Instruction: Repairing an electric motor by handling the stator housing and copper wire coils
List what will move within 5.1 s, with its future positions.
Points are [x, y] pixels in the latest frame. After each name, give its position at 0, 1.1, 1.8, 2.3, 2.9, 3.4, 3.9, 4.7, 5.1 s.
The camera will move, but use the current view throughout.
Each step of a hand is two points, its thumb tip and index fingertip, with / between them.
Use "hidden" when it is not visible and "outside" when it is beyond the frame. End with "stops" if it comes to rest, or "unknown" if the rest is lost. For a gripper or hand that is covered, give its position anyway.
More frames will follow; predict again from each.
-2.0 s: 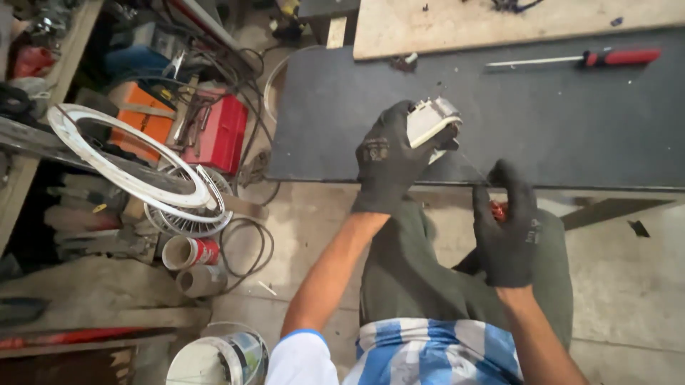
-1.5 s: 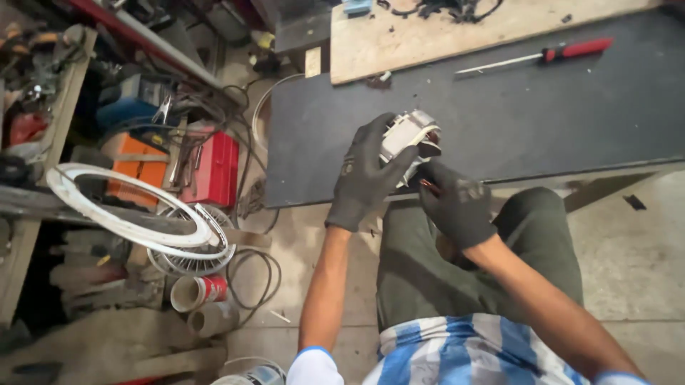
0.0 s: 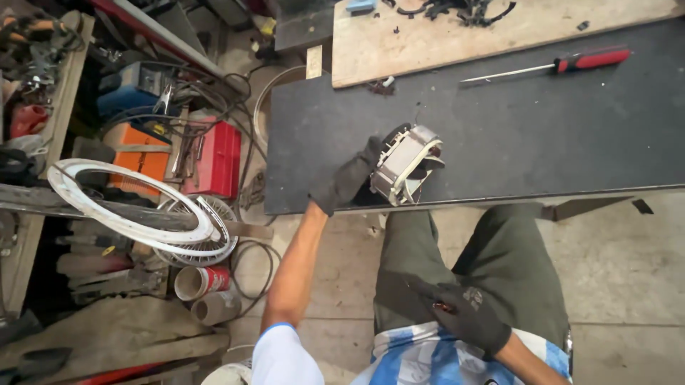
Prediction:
motor stator housing: [409, 164] [408, 164] [386, 136] [369, 133] stops
copper wire coil: [443, 307] [556, 335] [594, 357] [511, 335] [494, 281] [464, 306] [466, 267] [467, 292] [434, 274]
left hand: [378, 163]/[401, 142] [403, 188]/[391, 134] [378, 149]/[366, 113] [433, 243]/[415, 202] [464, 319]/[467, 290] [449, 277]/[454, 265] [444, 295]/[451, 287] [435, 276]/[442, 267] [417, 260]/[424, 254]
right hand: [435, 311]/[415, 286] [530, 329]/[521, 311] [578, 357]/[568, 341] [503, 340]/[497, 312] [501, 308]/[492, 274] [485, 325]/[469, 284] [467, 286]/[476, 254] [481, 316]/[497, 296] [445, 293]/[446, 275]

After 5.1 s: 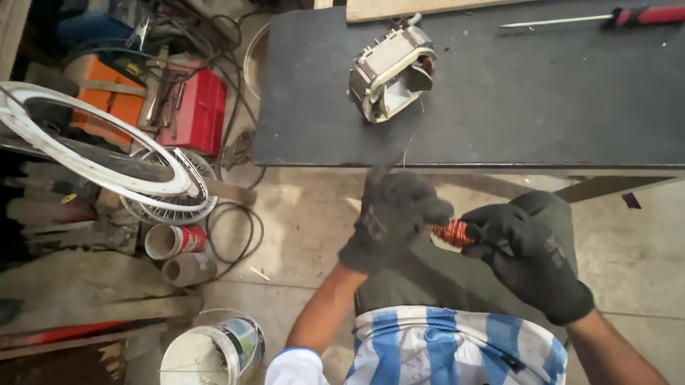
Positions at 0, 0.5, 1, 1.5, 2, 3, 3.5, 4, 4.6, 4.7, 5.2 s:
motor stator housing: [392, 74] [392, 74] [392, 74] [392, 74] [411, 59] [393, 83] [392, 83] [389, 86] [389, 85] [391, 83] [390, 79]
copper wire coil: [454, 232] [454, 159] [432, 185] [430, 169] [460, 178] [456, 160] [441, 164] [427, 278] [339, 221] [347, 224] [403, 233]
left hand: [433, 218]/[442, 211] [432, 190]/[444, 176] [400, 156]/[402, 133] [402, 198]/[407, 170] [446, 71]/[406, 18] [389, 67]/[381, 40] [381, 62]/[375, 71] [375, 60]/[383, 64] [379, 66]/[393, 45] [380, 63]/[397, 51] [380, 53]/[384, 59]
right hand: [464, 252]/[468, 232] [467, 184]/[481, 170] [456, 199]/[457, 182] [411, 195]/[435, 139] [439, 184]/[441, 173] [450, 156]/[447, 137] [431, 159]/[428, 140] [428, 287]/[413, 254] [331, 226]/[318, 210] [336, 222]/[324, 211] [383, 234]/[374, 220]

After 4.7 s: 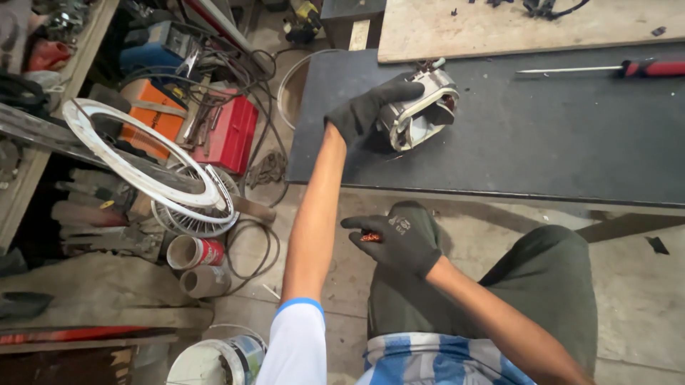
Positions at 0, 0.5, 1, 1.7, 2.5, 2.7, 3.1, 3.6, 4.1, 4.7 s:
motor stator housing: [422, 109] [420, 106] [421, 106] [421, 106] [421, 106] [421, 106] [446, 126] [421, 101] [421, 106] [421, 106]
copper wire coil: [370, 237] [423, 251] [486, 306] [502, 197] [435, 146] [460, 183] [474, 177] [434, 141] [480, 203] [464, 193]
left hand: [414, 91]/[430, 81] [414, 82]/[416, 88] [442, 163]/[409, 142] [445, 225]/[443, 194] [430, 217]/[424, 199] [425, 218]/[419, 203] [461, 137]/[432, 101] [415, 115]/[387, 80] [414, 116]/[394, 74] [422, 115]/[399, 78]
right hand: [360, 235]/[349, 223] [404, 251]/[396, 237] [464, 310]/[458, 268] [478, 191]/[485, 167] [426, 146]/[423, 127] [444, 175]/[444, 161] [456, 169]/[458, 156] [423, 140]/[423, 121] [458, 192]/[468, 179] [442, 190]/[443, 173]

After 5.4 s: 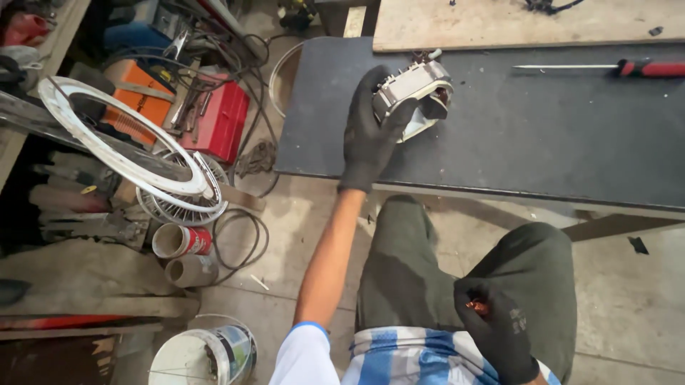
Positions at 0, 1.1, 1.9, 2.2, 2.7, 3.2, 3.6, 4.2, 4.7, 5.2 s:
copper wire coil: [477, 307] [481, 279] [477, 291] [468, 301] [485, 261] [461, 303] [511, 240] [493, 227] [459, 248] [454, 235]
left hand: [410, 109]/[381, 73] [480, 288]/[476, 269] [463, 284]/[466, 278] [472, 287]/[473, 283] [456, 282]/[465, 272] [454, 269]/[464, 266] [464, 273]/[470, 264] [463, 250]/[471, 241] [449, 234]/[471, 223] [461, 254]/[458, 212]
right hand: [461, 305]/[462, 290] [497, 286]/[488, 255] [489, 303]/[479, 317] [483, 311]/[477, 321] [501, 276]/[488, 267] [491, 315]/[474, 287] [521, 261]/[526, 238] [513, 251]/[515, 224] [480, 264]/[470, 244] [464, 258]/[468, 222]

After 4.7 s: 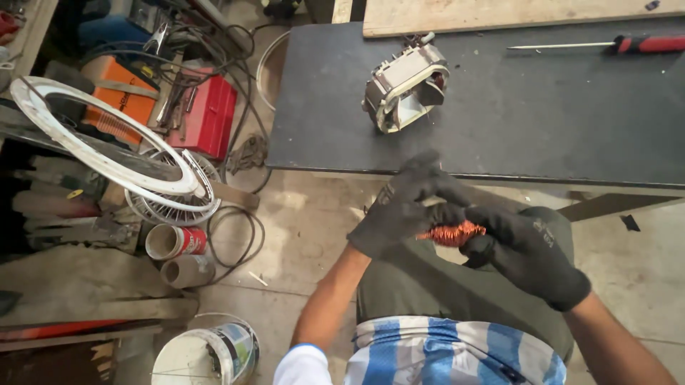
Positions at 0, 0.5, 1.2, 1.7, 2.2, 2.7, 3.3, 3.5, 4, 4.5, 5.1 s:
copper wire coil: [453, 232] [448, 218] [463, 208] [445, 210] [459, 177] [451, 168] [444, 177] [441, 170] [471, 148] [486, 118] [474, 130]
left hand: [442, 218]/[464, 205] [456, 238]/[450, 195] [450, 215]/[458, 193] [452, 187]/[464, 167] [423, 189]/[432, 186] [453, 183]/[451, 165] [455, 196]/[430, 153] [448, 186]/[440, 153] [469, 170]/[459, 155] [432, 92]/[401, 47] [430, 89]/[404, 49]
right hand: [474, 246]/[463, 226] [459, 242]/[461, 204] [462, 217]/[460, 202] [473, 233]/[456, 205] [488, 194]/[484, 170] [474, 191]/[477, 159] [481, 188]/[470, 166] [470, 186]/[469, 174] [456, 156]/[450, 154] [497, 106]/[492, 100] [449, 117]/[448, 142]

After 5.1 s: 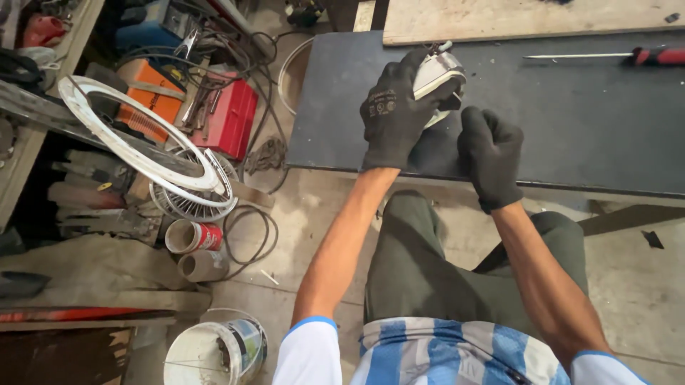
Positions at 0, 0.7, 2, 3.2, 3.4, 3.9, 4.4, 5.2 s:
motor stator housing: [437, 86] [441, 90] [435, 94] [429, 98] [431, 97] [435, 96] [434, 95] [438, 90]
copper wire coil: [497, 133] [483, 146] [406, 238] [528, 142] [555, 121] [460, 141] [446, 143] [458, 123]
left hand: [453, 91]/[430, 50] [441, 85]/[424, 56] [431, 83]/[439, 56] [422, 75]/[428, 65] [421, 80]/[437, 71] [424, 81]/[441, 71] [423, 79]/[439, 67] [422, 75]/[414, 61]
right hand: [472, 119]/[470, 143] [473, 151]/[479, 139] [406, 238]/[396, 218] outside/[667, 80] [529, 106]/[541, 85] [444, 141]/[449, 117] [436, 155]/[439, 132] [442, 128]/[432, 118]

